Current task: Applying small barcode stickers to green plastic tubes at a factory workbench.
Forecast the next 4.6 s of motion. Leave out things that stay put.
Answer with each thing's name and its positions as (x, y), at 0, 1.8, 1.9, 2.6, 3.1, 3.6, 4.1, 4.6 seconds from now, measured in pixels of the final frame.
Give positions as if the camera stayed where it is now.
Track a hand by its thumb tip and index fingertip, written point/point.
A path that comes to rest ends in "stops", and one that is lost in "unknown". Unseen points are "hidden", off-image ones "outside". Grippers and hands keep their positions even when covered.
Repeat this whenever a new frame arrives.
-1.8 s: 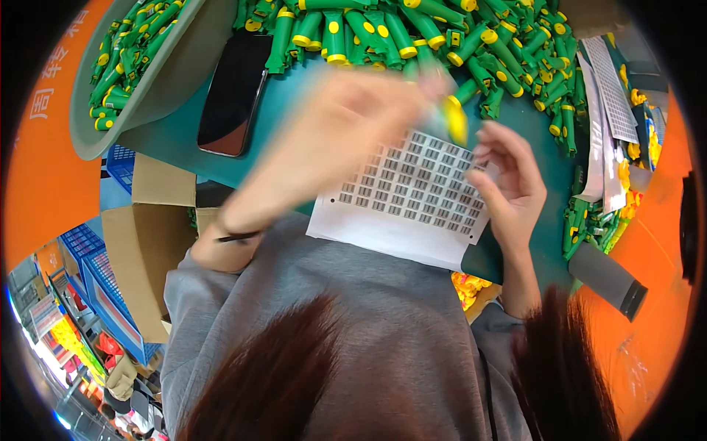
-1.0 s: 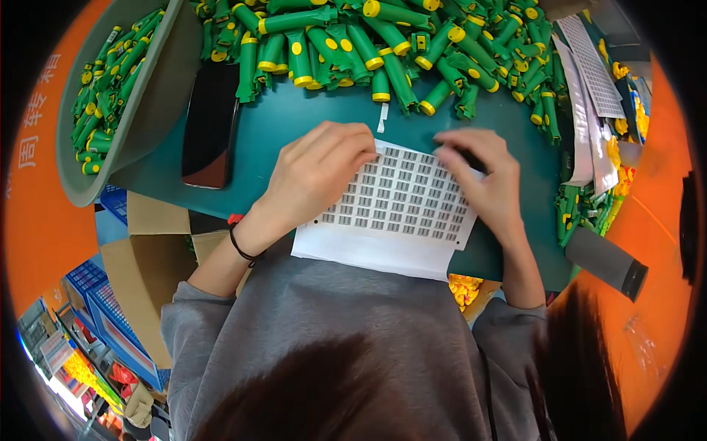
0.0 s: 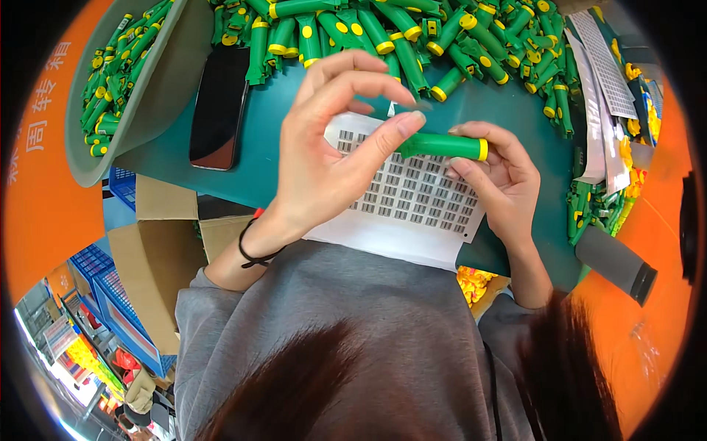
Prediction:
green tube with yellow cap: (442, 147) (95, 50) hidden hidden hidden hidden hidden hidden
green tube with yellow cap: (489, 64) (489, 64) (489, 64) (484, 60) (463, 142) (449, 153) stops
small barcode sticker: hidden hidden hidden (394, 132) (472, 157) (465, 152) stops
left hand: (409, 127)/(402, 91) (104, 55)/(108, 35) (169, 49)/(160, 25) (385, 127)/(383, 117) (445, 159)/(453, 144) (453, 146)/(452, 139) stops
right hand: (452, 169)/(462, 128) (457, 162)/(463, 130) (453, 162)/(459, 141) (499, 84)/(511, 66) (495, 143)/(480, 121) (471, 162)/(472, 123) (466, 173)/(475, 137) (468, 167)/(470, 131)

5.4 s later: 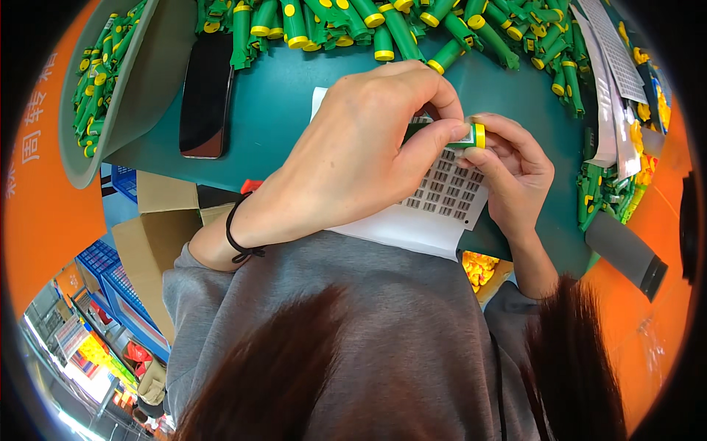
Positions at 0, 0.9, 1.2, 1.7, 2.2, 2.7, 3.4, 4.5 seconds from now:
barcode sticker sheet: (400, 183) (384, 172) (386, 177) (395, 174) (395, 181) stops
green tube with yellow cap: (444, 136) (66, 59) hidden hidden hidden hidden hidden hidden
green tube with yellow cap: (494, 42) (494, 42) (494, 42) (494, 42) (471, 106) (451, 137) (454, 141) hidden
small barcode sticker: hidden (422, 123) (425, 121) (413, 117) (445, 103) (479, 143) (480, 151) hidden
left hand: (446, 129)/(444, 117) (65, 66)/(79, 39) (403, 126)/(412, 110) (401, 116)/(399, 108) (418, 102)/(416, 86) (464, 139)/(461, 126) (468, 136)/(457, 129) (411, 124)/(414, 114)
right hand: (467, 156)/(473, 116) (468, 131)/(471, 102) (450, 137)/(454, 124) (499, 56)/(509, 31) (491, 127)/(483, 94) (466, 163)/(480, 120) (468, 165)/(483, 126) (522, 104)/(533, 91)

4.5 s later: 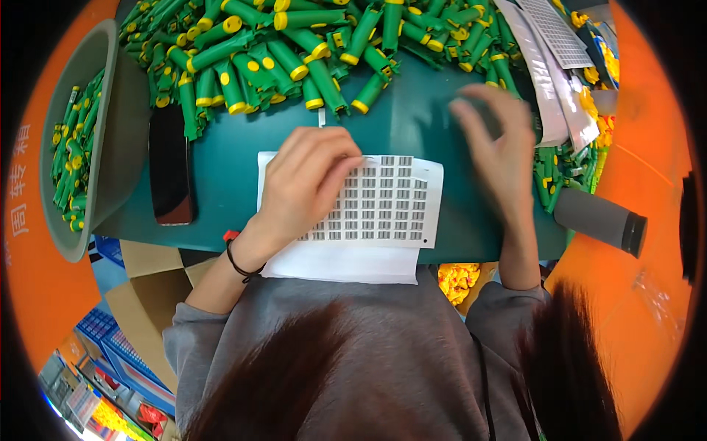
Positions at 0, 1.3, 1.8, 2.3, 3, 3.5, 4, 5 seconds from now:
green tube with yellow cap: hidden (386, 157) (388, 157) (94, 102) hidden hidden hidden hidden
small barcode sticker: (367, 161) (409, 159) (409, 157) hidden hidden hidden hidden hidden
small barcode sticker: hidden hidden hidden hidden (397, 155) (363, 85) (308, 63) outside
left hand: (353, 161)/(352, 152) (378, 161)/(376, 149) (383, 157)/(377, 147) (100, 125)/(112, 105) (385, 157)/(384, 148) (363, 137)/(350, 88) (360, 143)/(300, 63) (324, 93)/(235, 7)
right hand: (457, 113)/(465, 97) (411, 175)/(416, 132) (413, 175)/(420, 135) (423, 171)/(423, 134) (429, 147)/(427, 146) (481, 81)/(491, 54) (508, 14)/outside (404, 9)/outside

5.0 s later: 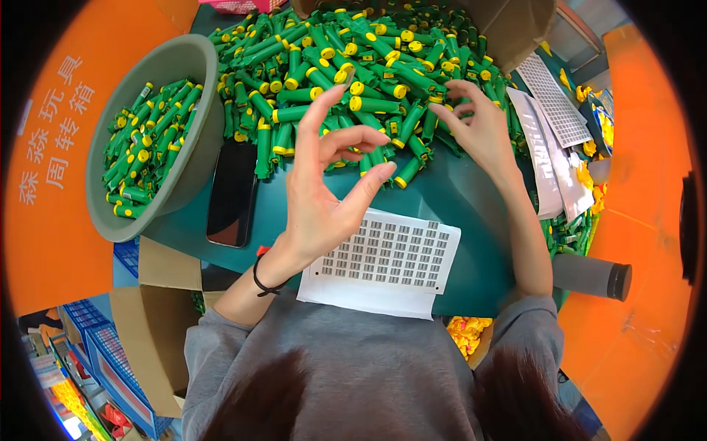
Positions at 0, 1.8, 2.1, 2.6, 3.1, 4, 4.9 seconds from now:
green tube with yellow cap: hidden (436, 211) (433, 214) (128, 141) hidden hidden hidden
small barcode sticker: (349, 77) (451, 214) (447, 210) hidden hidden hidden hidden
small barcode sticker: hidden hidden hidden (467, 209) (473, 216) (411, 232) (423, 127)
left hand: (385, 170)/(339, 91) (434, 208)/(431, 196) (439, 216)/(430, 205) (160, 115)/(151, 95) (435, 222)/(451, 200) (386, 233)/(396, 223) (430, 192)/(418, 133)
right hand: (439, 104)/(453, 82) (451, 226)/(455, 192) (449, 233)/(454, 194) (474, 186)/(432, 184) (480, 191)/(371, 229) (443, 191)/(388, 230) (447, 202)/(448, 180)

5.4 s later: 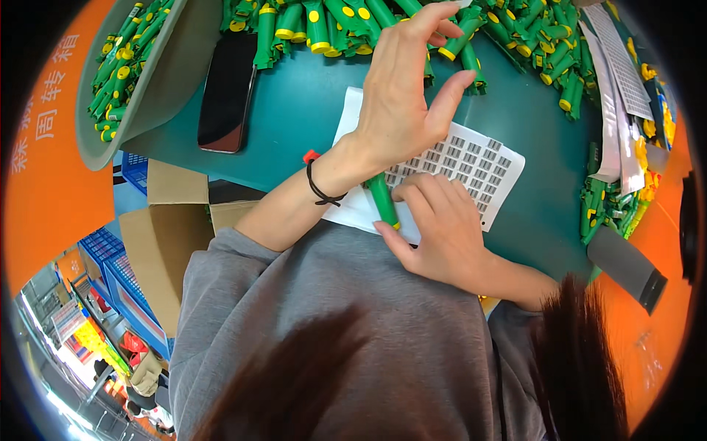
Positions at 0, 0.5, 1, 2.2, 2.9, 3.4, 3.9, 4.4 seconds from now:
barcode sticker sheet: (422, 176) (422, 176) (422, 176) (422, 176) (422, 176) (417, 186) (404, 182) (412, 177)
green tube with yellow cap: (382, 198) (462, 144) (472, 141) (469, 145) (471, 216) (86, 64) hidden hidden
small barcode sticker: (464, 3) (481, 80) (492, 144) (485, 147) hidden hidden hidden hidden
left hand: (468, 78)/outside (457, 158)/(462, 74) (474, 142)/(472, 129) (479, 147)/(471, 134) (480, 227)/(484, 212) (401, 100)/(410, 76) (461, 155)/(473, 146) (465, 148)/(469, 140)
right hand: (383, 230)/(401, 198) (486, 160)/(486, 127) (480, 169)/(496, 128) (479, 173)/(492, 134) (581, 248)/(481, 108) (506, 170)/(507, 153) (492, 167)/(494, 150) (497, 80)/(477, 63)

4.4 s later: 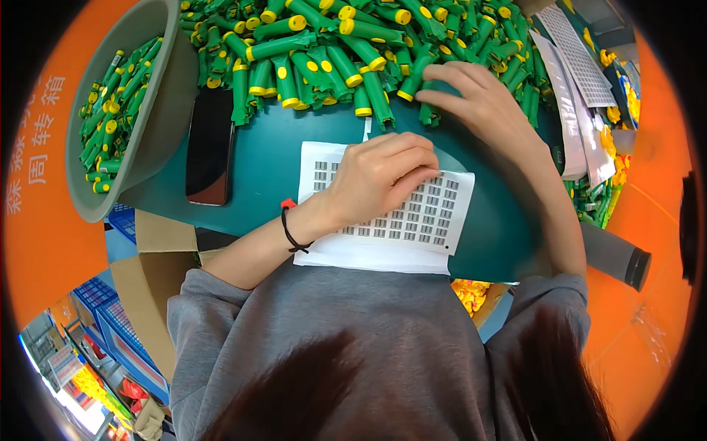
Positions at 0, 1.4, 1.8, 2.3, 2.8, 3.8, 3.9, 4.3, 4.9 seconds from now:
barcode sticker sheet: (383, 209) (380, 211) (380, 211) (380, 211) (380, 211) (371, 205) (370, 193) (383, 189) (386, 197)
green tube with yellow cap: (430, 108) (446, 156) (438, 171) (441, 175) (442, 179) hidden hidden hidden hidden
small barcode sticker: (437, 176) (442, 163) (460, 175) (459, 175) (455, 172) hidden hidden hidden hidden
left hand: (428, 176)/(430, 169) (421, 166)/(419, 155) (436, 173)/(434, 161) (437, 172)/(434, 162) (462, 183)/(443, 187) (313, 176)/(287, 145) (305, 175)/(275, 141) (322, 187)/(297, 149) (304, 178)/(297, 154)
right hand: (452, 106)/(432, 94) (448, 176)/(456, 137) (452, 194)/(464, 156) (452, 196)/(463, 159) (454, 195)/(460, 161) (457, 194)/(460, 165) (462, 190)/(466, 162) (471, 190)/(479, 158) (463, 195)/(475, 157)

